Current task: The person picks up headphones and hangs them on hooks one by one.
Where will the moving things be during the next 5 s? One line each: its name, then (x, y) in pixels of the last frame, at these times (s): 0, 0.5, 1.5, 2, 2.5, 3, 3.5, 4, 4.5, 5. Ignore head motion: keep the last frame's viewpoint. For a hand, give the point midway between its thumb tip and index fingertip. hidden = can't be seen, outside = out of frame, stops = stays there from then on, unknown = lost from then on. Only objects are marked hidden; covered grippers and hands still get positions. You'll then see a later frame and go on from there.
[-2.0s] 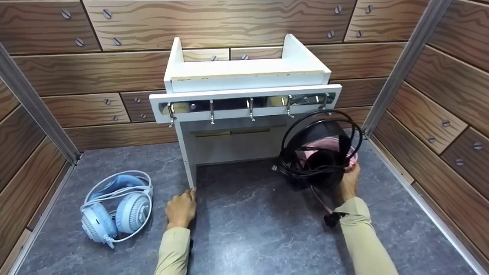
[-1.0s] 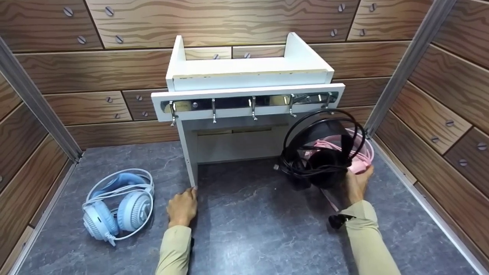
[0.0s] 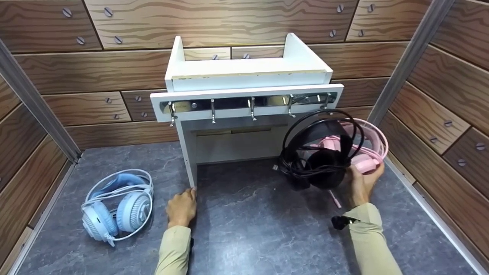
pink headphones: (354, 147) (359, 146) (369, 148) (371, 149) (375, 151) (378, 151) (379, 152) (380, 153) (380, 155) (381, 157)
right hand: (369, 164) (372, 166) (380, 169) (382, 171) (386, 172) (389, 173) (390, 175) (391, 176) (391, 178) (391, 180)

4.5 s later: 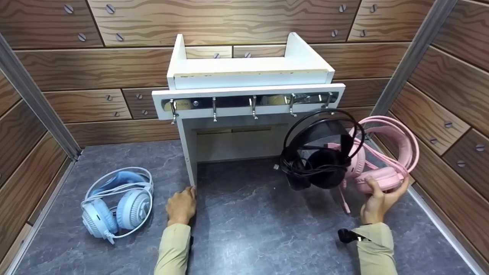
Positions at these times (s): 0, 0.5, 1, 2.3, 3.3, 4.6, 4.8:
pink headphones: (380, 155) (381, 158) (383, 158) (388, 160) (390, 160) (392, 164) (392, 164)
right hand: (391, 179) (391, 181) (394, 182) (399, 184) (401, 184) (404, 189) (404, 189)

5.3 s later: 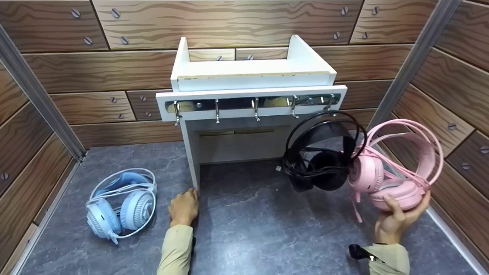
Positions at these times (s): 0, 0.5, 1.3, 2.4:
pink headphones: (397, 167) (397, 168) (400, 171) (406, 174)
right hand: (409, 191) (411, 193) (416, 196) (424, 201)

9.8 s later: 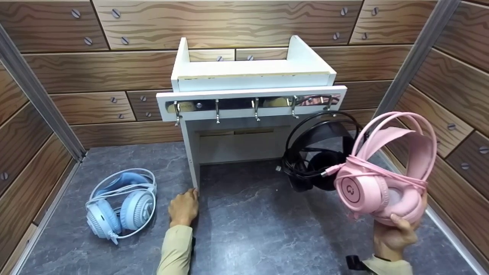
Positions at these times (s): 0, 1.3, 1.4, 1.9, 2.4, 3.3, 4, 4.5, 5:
pink headphones: (388, 173) (380, 172) (380, 173) (376, 171) (371, 170) (363, 168) (357, 168) (353, 168) (349, 168)
right hand: (407, 200) (401, 199) (401, 198) (398, 198) (396, 198) (388, 196) (382, 197) (379, 197) (375, 197)

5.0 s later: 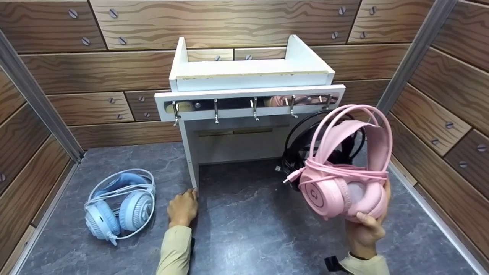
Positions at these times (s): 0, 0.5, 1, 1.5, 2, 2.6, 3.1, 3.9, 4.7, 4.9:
pink headphones: (348, 167) (344, 166) (342, 166) (338, 166) (335, 166) (330, 167) (327, 167) (319, 167) (313, 167) (311, 167)
right hand: (374, 196) (370, 195) (370, 195) (367, 196) (364, 195) (359, 196) (356, 196) (348, 196) (343, 196) (343, 196)

